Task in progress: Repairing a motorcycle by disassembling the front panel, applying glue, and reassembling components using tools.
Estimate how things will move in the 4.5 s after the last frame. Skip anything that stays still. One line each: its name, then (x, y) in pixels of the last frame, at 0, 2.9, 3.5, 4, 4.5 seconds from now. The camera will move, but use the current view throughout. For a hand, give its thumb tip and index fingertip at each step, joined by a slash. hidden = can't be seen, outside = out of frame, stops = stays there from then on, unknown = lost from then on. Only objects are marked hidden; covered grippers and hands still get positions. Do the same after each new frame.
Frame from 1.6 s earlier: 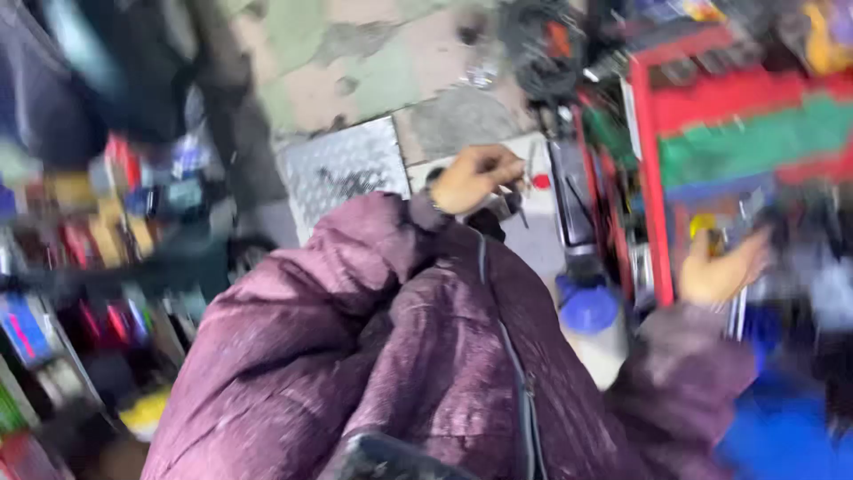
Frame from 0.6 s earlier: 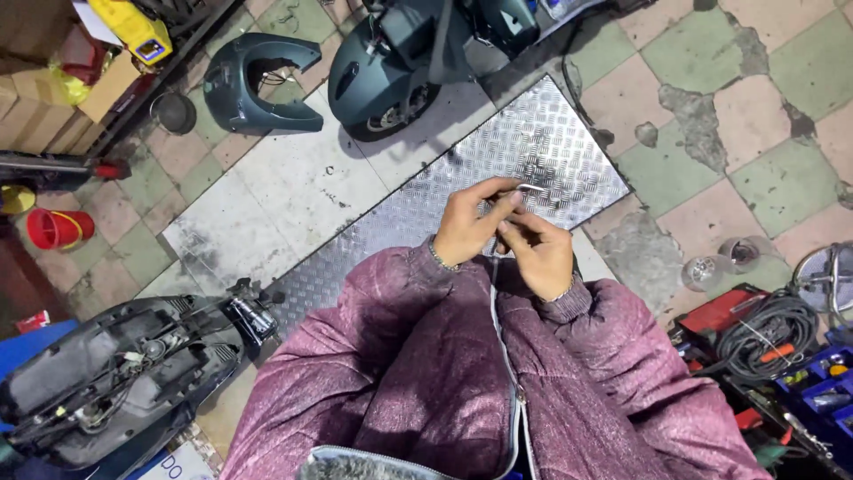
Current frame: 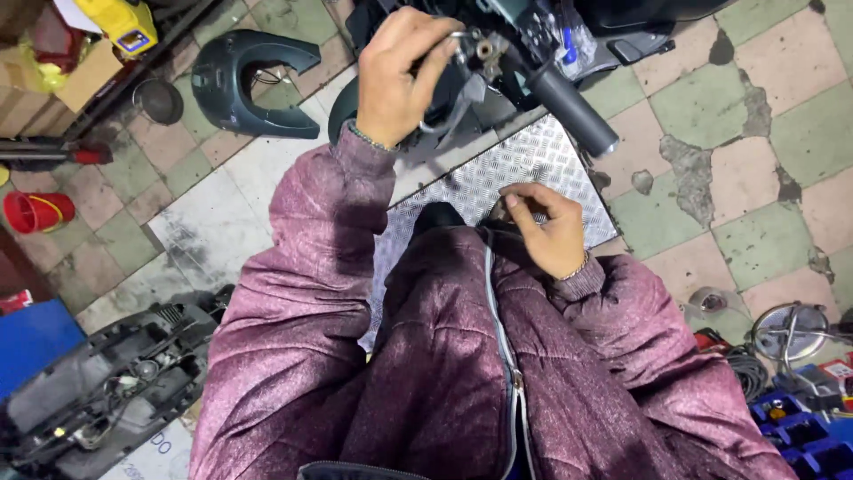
silver L-shaped hex key: (456, 36) hidden (458, 41) (467, 80) (466, 83)
scooter handlebar with teal dashboard cover: (513, 47) (513, 47) (529, 42) (504, 35) (498, 22)
left hand: (456, 39)/(458, 26) (470, 52)/(492, 33) (455, 56)/(431, 56) (481, 116)/(492, 126) (477, 95)/(476, 87)
right hand: (510, 197)/(504, 193) (462, 134)/(489, 81) (587, 98)/(600, 137) (563, 112)/(565, 141) (570, 121)/(572, 145)

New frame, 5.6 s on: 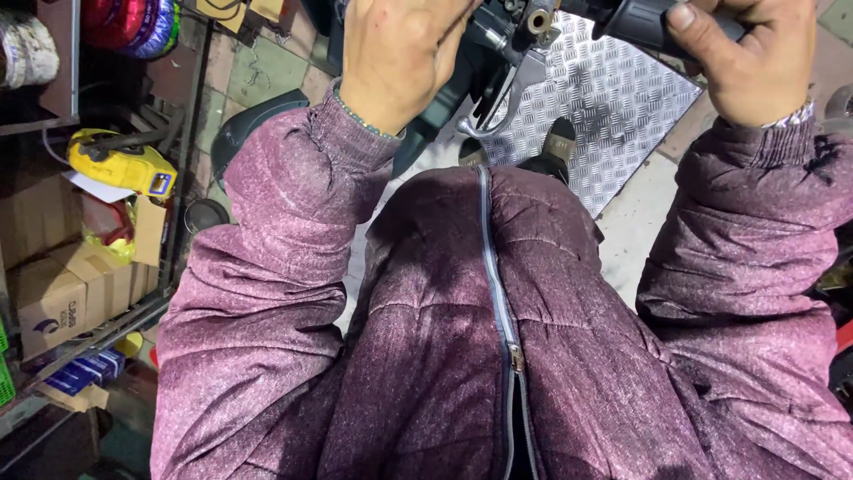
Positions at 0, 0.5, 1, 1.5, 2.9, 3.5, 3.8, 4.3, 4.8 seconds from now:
silver L-shaped hex key: hidden hidden hidden (517, 0) (496, 34) (431, 119) (398, 162) (188, 206) (188, 98)
scooter handlebar with teal dashboard cover: (600, 13) (604, 19) (597, 9) outside outside outside stops
right hand: (671, 4)/(694, 20) (672, 1)/(700, 40) outside/(691, 27) (662, 15)/(680, 43) (653, 37)/(664, 39) (667, 96)/(680, 75) (420, 189)/(397, 147) (194, 207)/(187, 205) (178, 116)/(185, 129)

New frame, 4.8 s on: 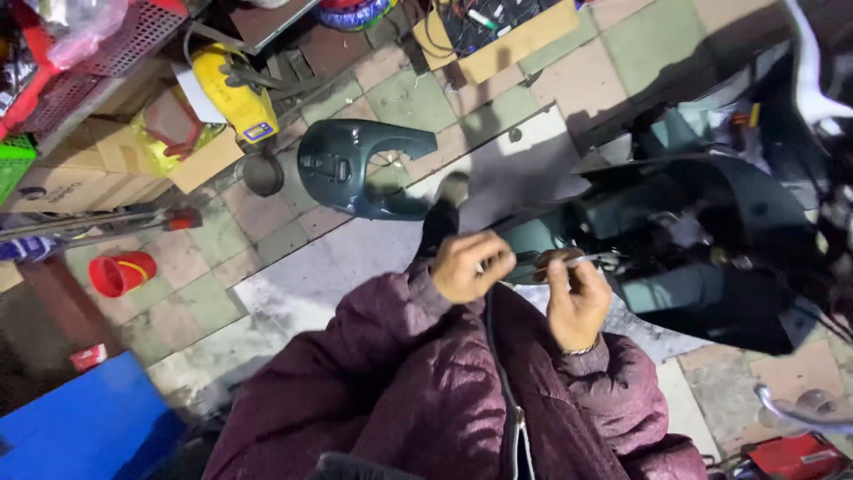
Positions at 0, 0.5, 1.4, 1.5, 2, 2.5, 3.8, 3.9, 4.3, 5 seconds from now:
silver L-shaped hex key: (580, 260) (508, 179) (516, 138) (528, 152) (611, 249) (768, 433) outside outside outside outside
small white glue bottle: hidden hidden (533, 80) (548, 154) outside (704, 465) outside outside outside outside
green glue bottle cap: hidden hidden (506, 63) (519, 115) (565, 256) (790, 396) hidden hidden hidden hidden
left hand: (516, 257)/(508, 261) (459, 78)/(457, 68) (523, 74)/(518, 67) (530, 126)/(530, 117) (578, 289)/(567, 276) (812, 442)/(770, 422) outside outside outside outside
right hand: (554, 262)/(546, 270) (505, 178)/(503, 184) (510, 134)/(515, 139) (528, 142)/(527, 154) outside (731, 477)/(684, 421) outside outside outside outside

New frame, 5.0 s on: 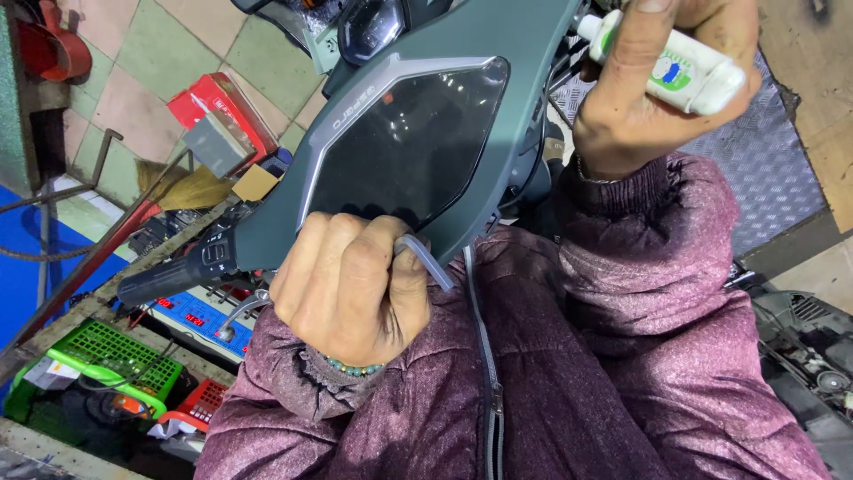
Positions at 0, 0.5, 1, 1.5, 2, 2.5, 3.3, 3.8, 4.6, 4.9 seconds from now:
small white glue bottle: (669, 65) (672, 71) (667, 74) (668, 72) (669, 72) (667, 72) (662, 79) (647, 97) stops
right hand: outside/(661, 33) outside/(659, 41) (656, 3)/(651, 58) (653, 8)/(656, 49) (647, 16)/(679, 41) (651, 13)/(667, 52) (652, 9)/(649, 47) (660, 21)/(635, 50) (652, 23)/(631, 61) (652, 21)/(637, 54)

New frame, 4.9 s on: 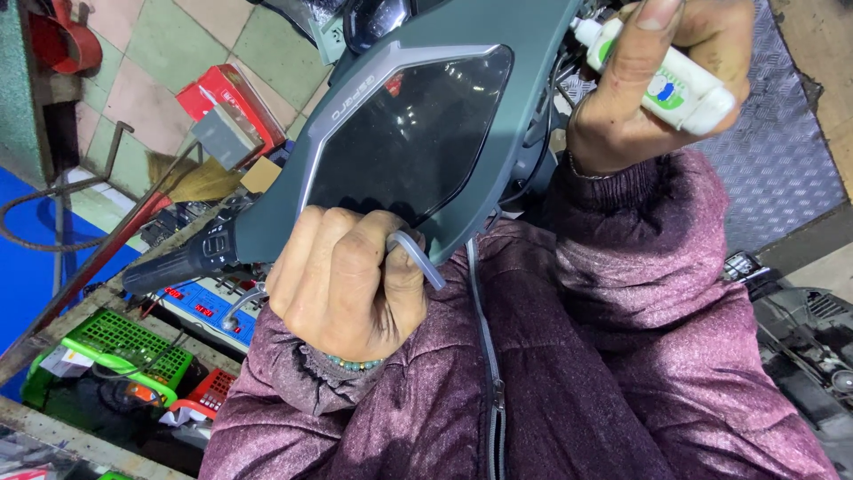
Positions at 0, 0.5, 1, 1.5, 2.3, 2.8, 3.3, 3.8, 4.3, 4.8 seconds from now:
silver L-shaped hex key: (413, 255) (405, 258) (389, 259) (390, 260) (390, 260) (390, 263) (387, 260) (419, 352) (556, 395) (534, 386)
small white glue bottle: (657, 77) (697, 77) (690, 74) (683, 69) (681, 78) (659, 85) (665, 88) outside (748, 378) (650, 413)
green glue bottle cap: hidden hidden hidden hidden hidden hidden hidden hidden (560, 326) (557, 370)
scooter handlebar with teal dashboard cover: (411, 135) (403, 143) (390, 145) (390, 145) (392, 145) (392, 149) (387, 148) (381, 135) hidden hidden
left hand: (395, 248)/(395, 224) (394, 247)/(393, 222) (389, 234)/(388, 227) (389, 236)/(389, 227) (386, 240)/(389, 228) (390, 235)/(387, 228) (390, 234)/(386, 227) (427, 345)/(429, 293) (504, 368)/(544, 391) (485, 374)/(523, 377)
right hand: outside/(651, 35) outside/(685, 34) outside/(674, 23) outside/(667, 38) (682, 2)/(655, 29) (668, 7)/(643, 39) (672, 11)/(644, 40) (775, 155)/(780, 133) (691, 320)/(670, 286) (625, 348)/(601, 306)

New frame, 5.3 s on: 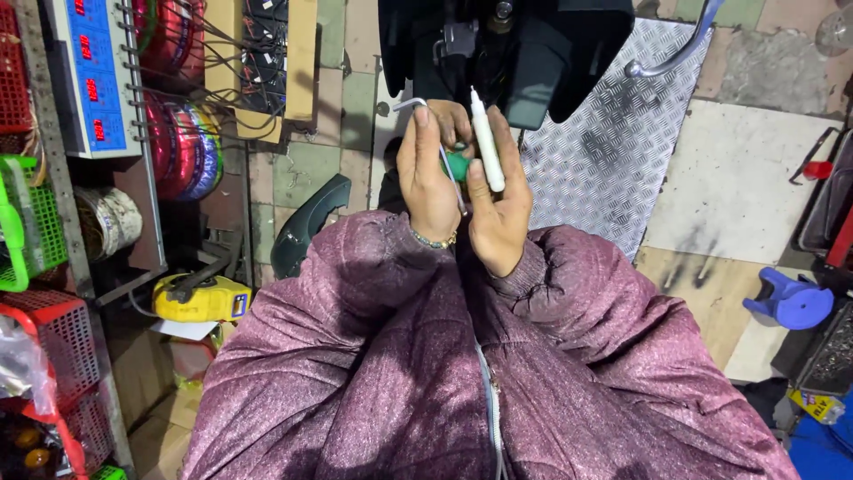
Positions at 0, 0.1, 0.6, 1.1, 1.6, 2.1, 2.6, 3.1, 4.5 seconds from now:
silver L-shaped hex key: (440, 149) (440, 144) (445, 139) (408, 166) (356, 148) (340, 122) (328, 102) (318, 85) outside
small white glue bottle: (488, 144) (502, 139) (543, 136) (524, 141) (393, 93) (250, 72) outside outside hidden
green glue bottle cap: (457, 167) (468, 160) (492, 146) (452, 142) (348, 102) (240, 100) (144, 24) outside hidden
left hand: (417, 109)/(446, 134) (410, 100)/(441, 114) (507, 155)/(498, 134) (465, 157)/(451, 122) (401, 131)/(405, 114) (282, 127)/(289, 125) (76, 41)/(85, 37) (286, 28)/(309, 54) outside
right hand: (477, 161)/(499, 115) (488, 154)/(511, 109) (527, 153)/(551, 111) (546, 148)/(552, 131) (447, 130)/(456, 120) (305, 102)/(310, 59) (323, 115)/(330, 103) (322, 99)/(328, 109) (803, 13)/(795, 1)

